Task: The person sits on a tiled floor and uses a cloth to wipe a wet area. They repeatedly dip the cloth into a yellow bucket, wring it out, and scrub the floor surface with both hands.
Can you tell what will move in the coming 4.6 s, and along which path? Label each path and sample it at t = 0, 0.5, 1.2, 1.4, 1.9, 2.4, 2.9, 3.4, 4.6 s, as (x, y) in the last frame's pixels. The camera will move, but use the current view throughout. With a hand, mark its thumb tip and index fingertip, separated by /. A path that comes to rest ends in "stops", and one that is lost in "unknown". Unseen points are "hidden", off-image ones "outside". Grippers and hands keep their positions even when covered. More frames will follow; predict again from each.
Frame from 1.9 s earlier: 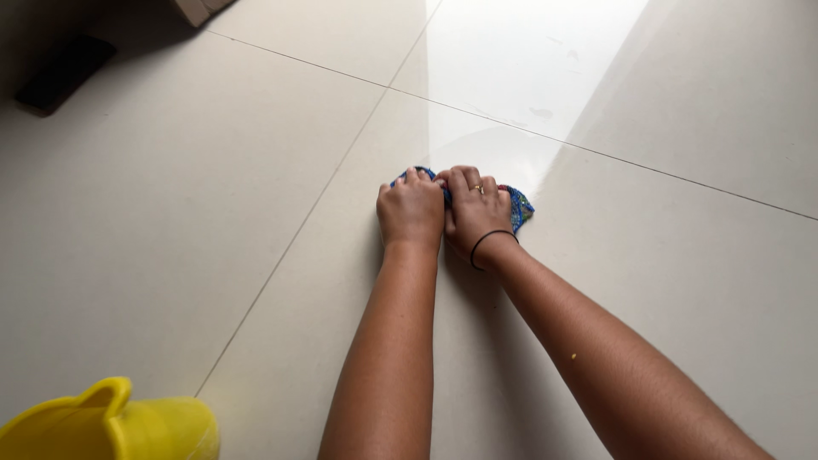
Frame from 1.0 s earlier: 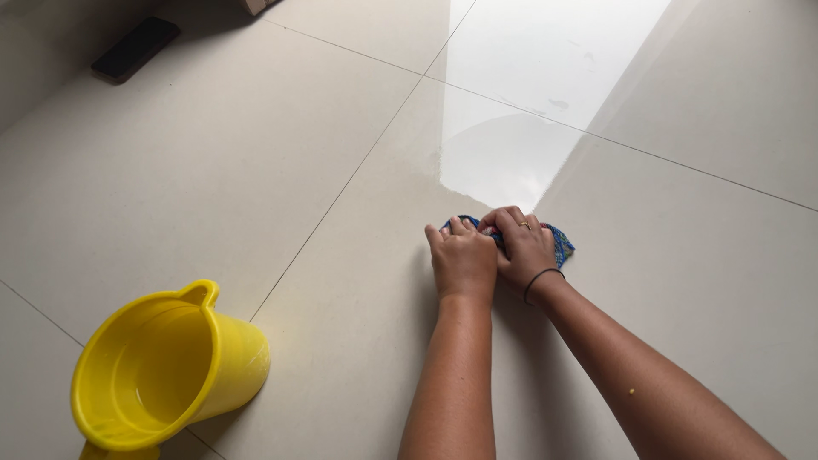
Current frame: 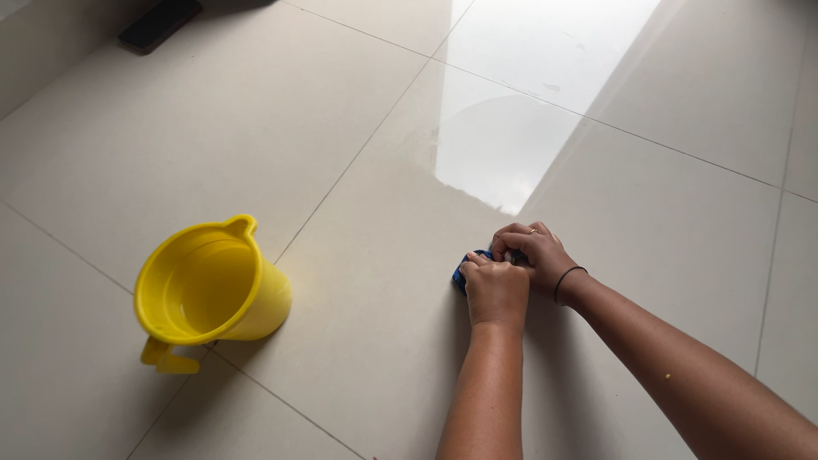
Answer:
blue patterned cloth: (491, 264) (529, 219) (581, 300) (575, 271) (584, 279) (575, 351) (433, 266) (331, 187) hidden
yellow plastic jug: (211, 289) (211, 289) (211, 289) (211, 289) (211, 289) (211, 289) (211, 289) (211, 289) (242, 280)
left hand: (497, 280)/(491, 273) (531, 229)/(528, 222) (543, 286)/(547, 292) (542, 272)/(547, 278) (546, 275)/(550, 278) (560, 347)/(565, 327) (415, 248)/(423, 252) (301, 164)/(315, 153) (187, 266)/(200, 254)
right hand: (498, 272)/(503, 266) (545, 225)/(538, 219) (580, 300)/(576, 298) (577, 272)/(576, 275) (587, 281)/(578, 273) (576, 364)/(579, 346) (435, 260)/(433, 245) (327, 174)/(326, 155) (258, 319)/(258, 302)

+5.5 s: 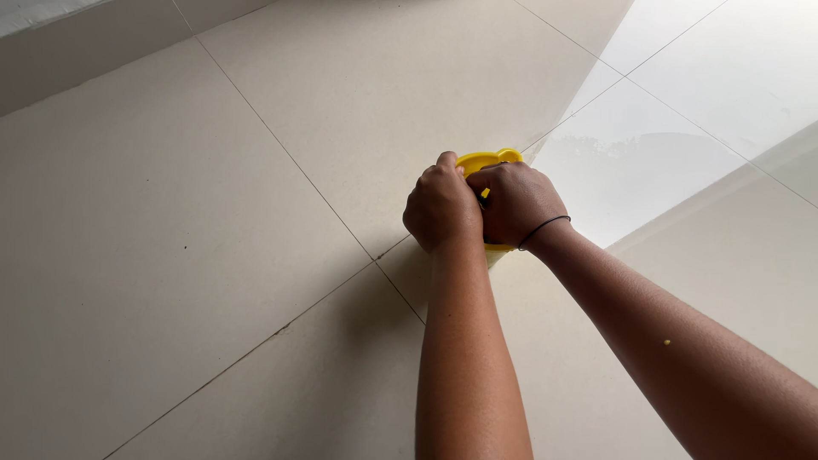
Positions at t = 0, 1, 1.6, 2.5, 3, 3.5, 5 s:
blue patterned cloth: hidden (500, 229) (523, 226) hidden hidden (533, 198) (548, 178)
yellow plastic jug: (486, 204) (509, 209) (529, 203) (541, 197) (543, 197) (551, 199) (551, 199)
left hand: (452, 168)/(450, 164) (480, 166)/(477, 158) (497, 164)/(499, 154) (497, 166)/(505, 150) (504, 145)/(500, 144) (552, 196)/(537, 123) (581, 126)/(549, 179)
right hand: (469, 214)/(471, 200) (509, 229)/(486, 221) (518, 231)/(510, 220) (484, 223)/(488, 208) (499, 239)/(498, 228) (543, 173)/(532, 169) (537, 190)/(540, 169)

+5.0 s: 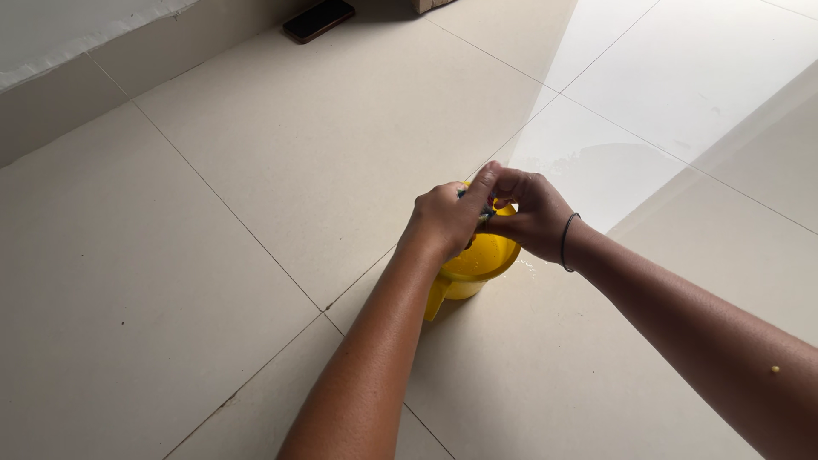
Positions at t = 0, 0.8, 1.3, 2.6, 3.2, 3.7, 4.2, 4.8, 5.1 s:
blue patterned cloth: (478, 212) (477, 213) (477, 214) hidden (478, 190) (473, 192) (456, 176) (354, 199) (384, 158)
yellow plastic jug: (473, 250) (473, 250) (473, 250) (457, 243) (458, 247) (461, 246) (444, 238) (359, 228) (363, 223)
left hand: (496, 162)/(481, 212) (491, 216)/(478, 234) (488, 201)/(480, 216) (408, 189)/(430, 203) (416, 199)/(414, 202) (417, 198)/(415, 201) (417, 182)/(414, 200) (317, 195)/(322, 177) (394, 148)/(375, 151)
right hand: (469, 225)/(471, 203) (480, 202)/(480, 183) (491, 191)/(477, 182) (447, 182)/(466, 226) (450, 185)/(438, 174) (451, 179)/(460, 212) (442, 194)/(456, 139) (364, 211)/(345, 175) (390, 150)/(402, 162)

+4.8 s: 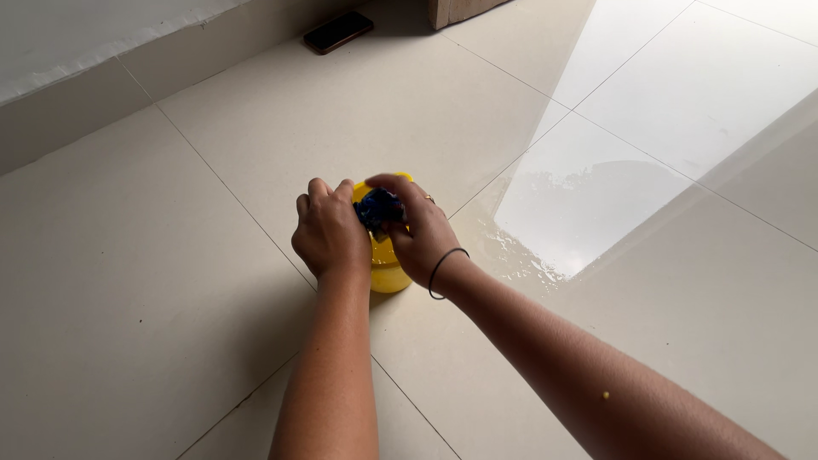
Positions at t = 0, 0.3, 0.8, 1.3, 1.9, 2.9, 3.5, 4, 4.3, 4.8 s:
blue patterned cloth: (380, 211) (410, 172) (558, 176) (562, 238) (557, 282) (533, 198) (570, 245) (593, 292) (591, 276) (594, 306)
left hand: (341, 205)/(345, 188) (422, 163)/(401, 164) (492, 184)/(489, 197) (476, 164)/(478, 185) (501, 237)/(481, 237) (531, 203)/(524, 175) (573, 256)/(565, 225) (588, 311)/(585, 274) (587, 289)/(583, 254) (598, 328)/(593, 281)
right hand: (389, 223)/(372, 187) (417, 164)/(427, 176) (611, 122)/(606, 141) (585, 242)/(602, 219) (622, 311)/(601, 295) (531, 201)/(524, 167) (572, 256)/(572, 219) (590, 309)/(592, 266) (588, 288)/(588, 247) (596, 327)/(597, 283)

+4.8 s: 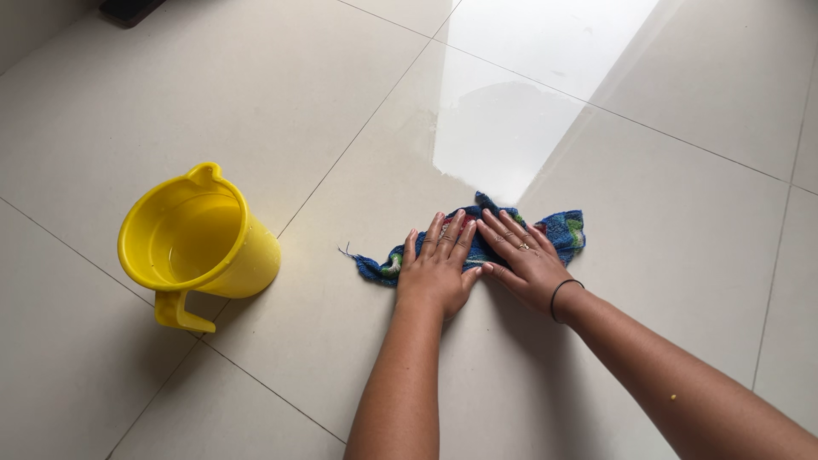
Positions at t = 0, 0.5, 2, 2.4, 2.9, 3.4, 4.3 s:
blue patterned cloth: (477, 245) (473, 295) (456, 277) (448, 208) (455, 295) (447, 209) (379, 274)
left hand: (482, 268)/(473, 220) (467, 311)/(464, 271) (436, 294)/(430, 281) (421, 235)/(415, 211) (453, 290)/(413, 253) (445, 217)/(424, 181) (403, 303)/(382, 254)
right hand: (483, 267)/(478, 221) (482, 330)/(473, 279) (477, 287)/(479, 264) (473, 218)/(486, 202) (472, 273)/(491, 235) (453, 208)/(466, 167) (409, 295)/(378, 243)

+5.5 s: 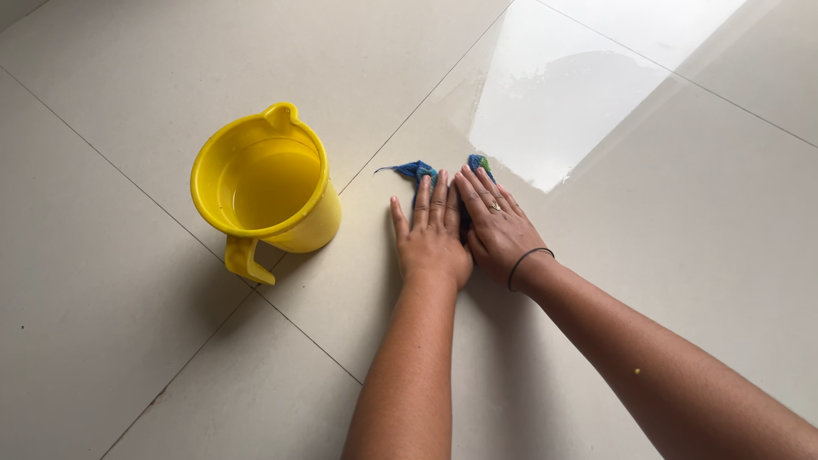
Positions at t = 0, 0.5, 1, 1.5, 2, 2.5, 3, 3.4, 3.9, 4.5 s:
blue patterned cloth: (450, 194) (522, 243) (476, 143) (498, 165) (510, 165) (500, 116) (506, 183) (504, 156) (490, 82) (503, 193)
left hand: (457, 231)/(452, 182) (504, 267)/(488, 206) (469, 163)/(457, 124) (518, 164)/(489, 134) (520, 166)/(503, 140) (507, 120)/(488, 90) (513, 200)/(491, 163) (501, 179)/(493, 148) (488, 108)/(479, 78) (511, 214)/(498, 167)
right hand: (475, 229)/(461, 173) (530, 263)/(528, 215) (476, 170)/(470, 129) (472, 213)/(472, 171) (490, 210)/(488, 165) (491, 141)/(495, 99) (504, 211)/(505, 171) (504, 183)/(505, 144) (489, 110)/(490, 78) (509, 218)/(498, 181)

